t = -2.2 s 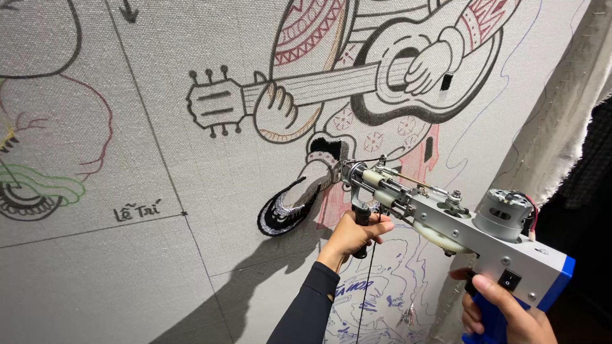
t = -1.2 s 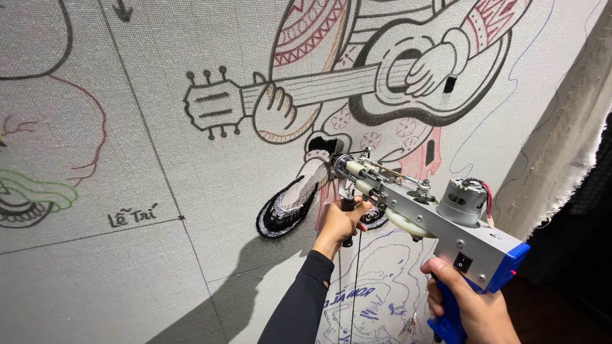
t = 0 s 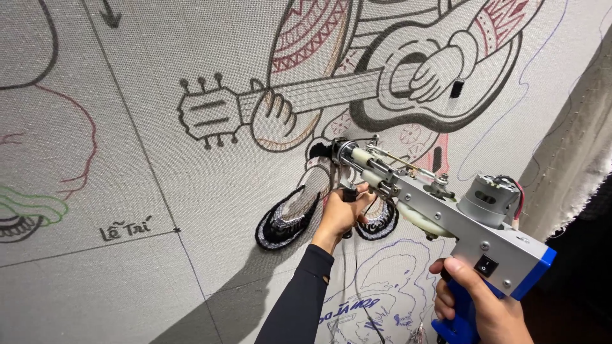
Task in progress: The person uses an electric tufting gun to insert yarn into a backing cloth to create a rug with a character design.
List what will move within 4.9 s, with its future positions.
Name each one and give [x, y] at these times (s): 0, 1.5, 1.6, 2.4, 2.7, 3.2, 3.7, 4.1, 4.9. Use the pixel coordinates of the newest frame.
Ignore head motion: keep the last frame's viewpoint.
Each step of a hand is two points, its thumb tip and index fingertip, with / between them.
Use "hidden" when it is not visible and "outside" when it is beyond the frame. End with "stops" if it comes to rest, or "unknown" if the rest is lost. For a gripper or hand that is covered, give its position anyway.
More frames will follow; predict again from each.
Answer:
silver and blue tufting gun: [449, 220] [492, 260] [492, 261] [512, 261] [511, 260] [499, 254] [494, 253] [483, 258] [478, 256]
black yarn strand: [356, 266] [388, 295] [391, 299] [417, 291] [416, 291] [409, 284] [407, 286] [392, 286] [387, 293]
left hand: [371, 195]/[368, 188] [398, 245]/[392, 230] [399, 244]/[391, 231] [347, 174]/[337, 172] [344, 178]/[340, 179] [353, 185]/[339, 183] [358, 213]/[350, 216] [412, 256]/[395, 229] [395, 239]/[394, 240]
right hand: [450, 262]/[436, 270] [526, 317]/[485, 306] [524, 319]/[485, 307] [541, 314]/[505, 303] [538, 310]/[499, 300] [529, 305]/[498, 298] [520, 305]/[490, 300] [502, 302]/[476, 296] [503, 305]/[475, 298]

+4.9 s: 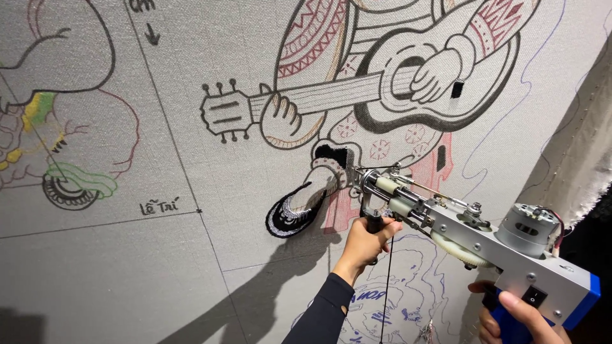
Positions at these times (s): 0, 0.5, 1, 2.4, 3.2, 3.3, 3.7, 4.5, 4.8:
silver and blue tufting gun: [480, 246] [476, 250] [413, 303] hidden outside outside outside outside outside
black yarn strand: [388, 275] [384, 274] [357, 318] [338, 322] [436, 238] [420, 259] outside [392, 298] [403, 325]
left hand: [398, 226]/[398, 228] [389, 224]/[392, 226] [358, 260]/[355, 272] unknown
right hand: [503, 294]/[480, 288] [504, 298]/[476, 289] [436, 296]/[419, 275] outside [541, 149]/[507, 151] unknown

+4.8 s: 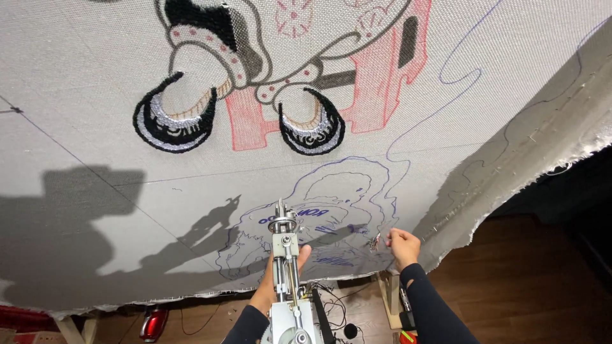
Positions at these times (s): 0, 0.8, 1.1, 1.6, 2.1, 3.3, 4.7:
silver and blue tufting gun: [295, 327] [269, 304] [284, 307] [303, 324] outside outside outside
black yarn strand: [375, 263] [384, 268] [380, 254] [353, 278] [362, 297] [340, 329] [310, 279]
wire threader with red tassel: [376, 243] [371, 239] [356, 226] [329, 266] [312, 295] outside outside
left hand: [310, 248]/[296, 266] [292, 242]/[282, 263] [306, 245]/[301, 252] [318, 254]/[319, 250] [318, 271]/[319, 267] [312, 273]/[318, 270] [322, 292]/[315, 282]
right hand: [391, 229]/[388, 230] [387, 219]/[390, 219] [372, 215]/[375, 215] [331, 240]/[330, 240] [358, 247]/[345, 233] [339, 276]/[324, 264] [293, 264]/[280, 255]

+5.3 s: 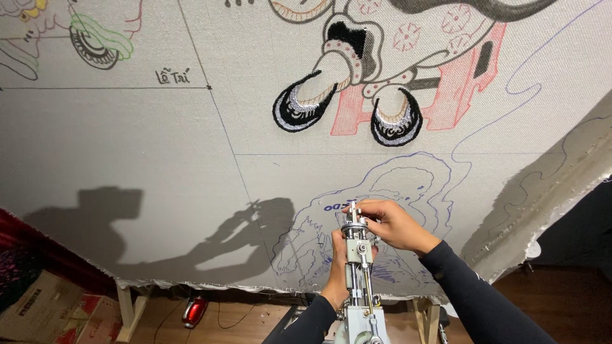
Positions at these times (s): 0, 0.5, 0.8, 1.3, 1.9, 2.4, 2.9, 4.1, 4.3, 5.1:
black yarn strand: [375, 234] [373, 234] [374, 244] [371, 246] [400, 268] [399, 279] [390, 282] [370, 253] stops
left hand: [356, 240]/[360, 237] [374, 253]/[364, 236] [371, 252]/[369, 244] [370, 248]/[371, 247] [366, 246]/[368, 242] [366, 246]/[369, 240] [358, 247]/[367, 251] [356, 245]/[371, 249] [358, 247]/[372, 249] [361, 253]/[373, 249]
right hand: [362, 222]/[345, 211] [359, 216]/[348, 208] [360, 219]/[347, 210] [357, 220]/[346, 213] [391, 231]/[382, 229] [387, 251]/[378, 254] [367, 245]/[363, 231] [352, 206]/[353, 203] stops

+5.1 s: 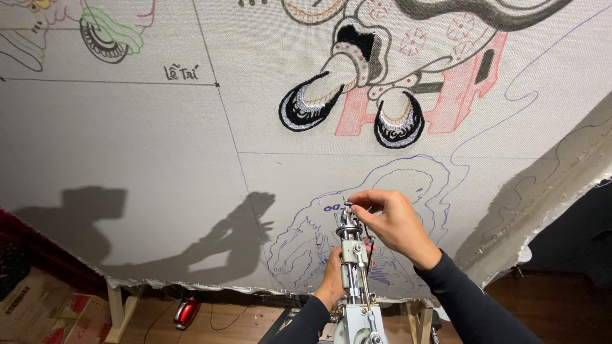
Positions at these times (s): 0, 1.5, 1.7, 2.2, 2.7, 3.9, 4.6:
black yarn strand: [370, 250] [376, 249] [378, 249] [377, 245] [371, 232] [375, 246] [371, 258]
left hand: [359, 250]/[371, 247] [362, 250]/[375, 245] [365, 257]/[373, 251] [365, 263]/[363, 255] [367, 258]/[369, 253] stops
right hand: [354, 208]/[350, 199] [350, 207]/[348, 202] [350, 206]/[347, 201] [351, 209]/[345, 206] [358, 189]/[348, 190] [364, 226]/[355, 222] [359, 234]/[352, 236]

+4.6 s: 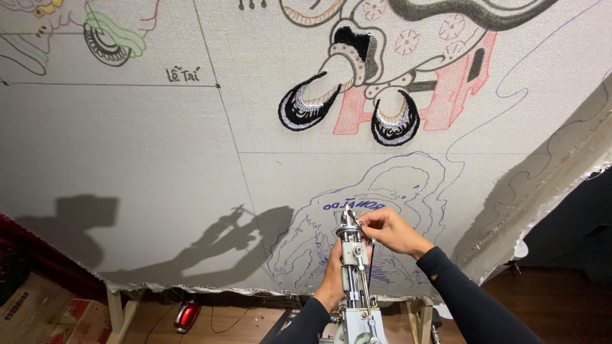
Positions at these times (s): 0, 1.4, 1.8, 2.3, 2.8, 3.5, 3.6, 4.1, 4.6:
silver and blue tufting gun: [362, 323] [368, 316] [364, 311] [358, 302] [351, 294] [380, 282] [398, 263] [449, 252] [496, 269]
black yarn strand: [371, 253] [379, 243] [374, 256] [372, 270] [366, 276] [357, 214] [367, 276] [367, 261] [374, 273]
wire threader with red tassel: hidden [403, 293] [439, 242] [455, 218] [467, 204] [477, 202] stops
left hand: [370, 250]/[363, 243] [363, 240]/[376, 240] [354, 240]/[378, 247] [349, 247]/[371, 257] [347, 251]/[364, 254] [342, 234]/[352, 237] [351, 230]/[351, 235] [379, 213]/[377, 226] [396, 238]/[401, 239]
right hand: [359, 230]/[352, 232] [405, 243]/[396, 247] [462, 209]/[460, 201] [489, 179]/[491, 178] [492, 174]/[493, 175] [433, 285]/[422, 270] [436, 312]/[420, 286] [457, 293]/[454, 296] [492, 320]/[487, 317]

